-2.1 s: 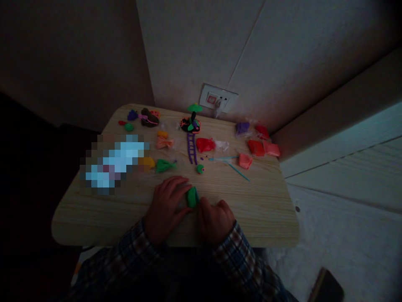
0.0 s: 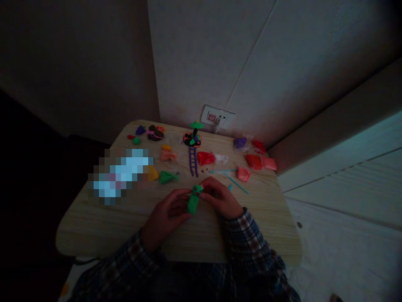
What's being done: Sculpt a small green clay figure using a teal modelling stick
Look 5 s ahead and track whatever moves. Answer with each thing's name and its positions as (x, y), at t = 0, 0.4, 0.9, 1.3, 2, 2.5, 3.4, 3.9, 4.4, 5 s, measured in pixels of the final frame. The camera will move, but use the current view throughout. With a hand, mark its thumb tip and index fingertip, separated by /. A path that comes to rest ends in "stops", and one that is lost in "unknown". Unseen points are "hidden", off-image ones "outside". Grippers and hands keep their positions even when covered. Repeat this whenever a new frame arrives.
oblong green clay piece: (193, 204) (192, 204) (192, 202) (193, 202) (188, 201) (190, 199) (214, 187) (233, 185) (252, 171) (233, 176)
small green clay head: (198, 190) (197, 188) (198, 187) (199, 185) (201, 182) stops
left hand: (192, 214)/(191, 192) (190, 213)/(189, 191) (190, 212)/(187, 191) (190, 213)/(188, 192) (187, 212)/(188, 192) (184, 208)/(186, 190) (180, 198)/(184, 188) (188, 186)/(193, 182) stops
right hand: (198, 193)/(197, 190) (198, 192)/(197, 191) (200, 190)/(199, 189) (199, 191)/(200, 189) (204, 185)/(202, 182) (209, 187)/(205, 178) (221, 185)/(216, 183) (237, 177)/(232, 183) (251, 161)/(247, 167) (225, 173)/(228, 170)

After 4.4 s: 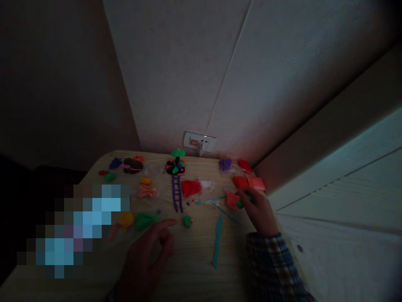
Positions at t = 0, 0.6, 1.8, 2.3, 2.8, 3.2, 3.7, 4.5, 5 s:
oblong green clay piece: (242, 203) (223, 207) (219, 220) (206, 230) (204, 228) stops
thin teal modelling stick: (230, 216) (230, 216) (230, 216) (230, 216) (230, 216) (230, 216) (225, 214) (219, 218) (228, 206)
small clear plastic bag: hidden hidden hidden (165, 197) (188, 257) (192, 284) (177, 263) (184, 247) (183, 249)
left hand: (170, 239)/(173, 224) (170, 239)/(176, 225) (152, 178)/(156, 169) (163, 193)/(158, 198) (187, 258)/(175, 262) (188, 285)/(186, 285) (177, 254)/(168, 260) (176, 239)/(176, 241) (177, 237)/(176, 245)
right hand: (238, 191)/(236, 197) (214, 206)/(217, 200) (211, 213)/(209, 216) (197, 228)/(195, 229) (206, 259)/(198, 253) (197, 273)/(198, 281) (232, 216)/(230, 215) (212, 225)/(212, 219) (222, 212)/(217, 212)

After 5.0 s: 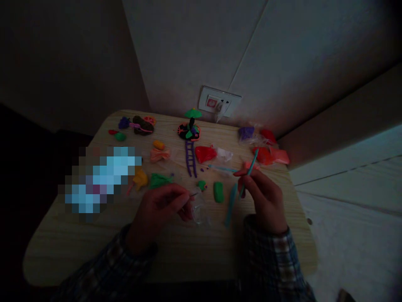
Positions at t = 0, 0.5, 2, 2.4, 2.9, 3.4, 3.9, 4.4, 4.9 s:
flat teal modelling knife: (231, 204) (231, 204) (238, 195) (233, 198) (247, 189) (238, 194) stops
thin teal modelling stick: (249, 172) (244, 186) hidden hidden (246, 196) stops
small clear plastic bag: (199, 208) (199, 204) (199, 225) (200, 227) (200, 218) (201, 227) (213, 246) (201, 212) (184, 211)
left hand: (192, 197)/(191, 204) (191, 192)/(190, 202) (192, 202)/(192, 216) (194, 203)/(193, 216) (196, 230)/(192, 201) (198, 218)/(191, 219) outside/(206, 246) (194, 218)/(192, 214) (185, 204)/(176, 208)
right hand: (243, 178)/(235, 178) (233, 199)/(238, 195) (230, 196)/(233, 195) (226, 199)/(229, 198) (244, 191)/(244, 185) (212, 242)/(200, 200) (211, 245)/(218, 240) (200, 211)/(205, 216) (187, 230)/(182, 223)

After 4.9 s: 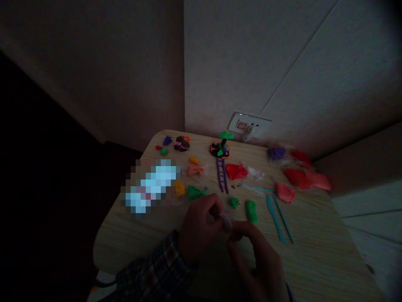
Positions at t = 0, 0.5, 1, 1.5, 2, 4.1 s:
small clear plastic bag: (227, 221) (233, 215) (242, 224) (235, 225) (239, 235) hidden
left hand: (225, 215)/(218, 218) (231, 220)/(224, 220) (227, 214)/(238, 211) (234, 216)/(225, 226) (230, 208)/(220, 233) (241, 248)/(238, 243)
right hand: (231, 240)/(228, 232) (235, 227)/(237, 231) (242, 223)/(250, 232) (239, 229)/(240, 223) (244, 237)/(257, 252) (220, 253)/(217, 243)

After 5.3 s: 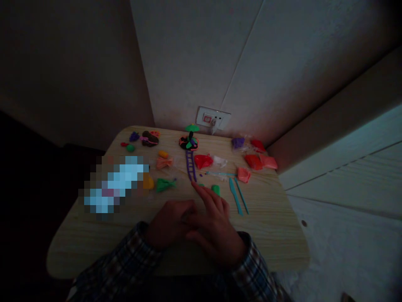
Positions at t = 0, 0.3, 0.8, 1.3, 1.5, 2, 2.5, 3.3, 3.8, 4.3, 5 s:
oblong green clay piece: (215, 190) (216, 191) (216, 191) (216, 195) (203, 199) (194, 211) (188, 212) (185, 214) (186, 214) (184, 215) (184, 211)
small clear plastic bag: hidden (187, 213) (181, 207) (185, 212) (188, 217) (187, 217) (187, 216) (184, 215) (186, 215) (184, 216) (184, 212)
left hand: (198, 221)/(192, 220) (203, 219)/(197, 211) (202, 219)/(189, 206) (204, 225)/(193, 218) (206, 229)/(201, 217) (204, 233)/(205, 216) (203, 233)/(202, 218) (201, 228)/(194, 221) (200, 228)/(195, 219) unknown
right hand: (184, 234)/(182, 222) (191, 222)/(189, 213) (215, 193)/(218, 186) (212, 197)/(212, 182) (199, 203)/(199, 191) (190, 216)/(192, 208) (192, 209)/(193, 210) (186, 218)/(184, 210) (190, 219)/(186, 210) (189, 225)/(183, 217) (195, 210)/(189, 211)

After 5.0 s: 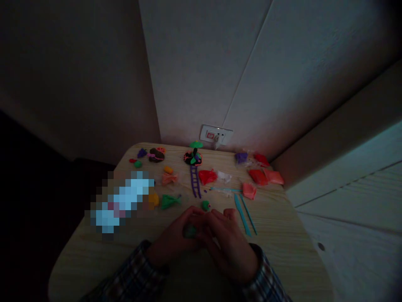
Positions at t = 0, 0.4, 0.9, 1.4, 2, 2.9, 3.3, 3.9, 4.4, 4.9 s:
oblong green clay piece: (190, 231) (189, 239) (191, 234) (194, 235) (202, 233) (206, 236) (200, 219) (194, 231) (190, 230) (190, 228)
small clear plastic bag: (190, 232) (191, 233) (192, 234) (195, 232) (202, 229) (204, 234) (201, 216) (195, 227) (192, 228) (191, 227)
left hand: (209, 247)/(207, 219) (213, 262)/(211, 230) (206, 225)/(204, 215) (198, 215)/(208, 214) (205, 223)/(199, 216) (207, 229)/(202, 220) (203, 223)/(200, 212) (205, 236)/(200, 222) (203, 238)/(199, 231) (207, 236)/(201, 227)
right hand: (201, 230)/(195, 231) (191, 252)/(185, 237) (209, 222)/(206, 213) (211, 221)/(214, 215) (211, 220)/(214, 230) (210, 219)/(211, 226) (208, 222)/(209, 217) (206, 234)/(197, 224) (204, 242)/(191, 226) (198, 237)/(192, 226)

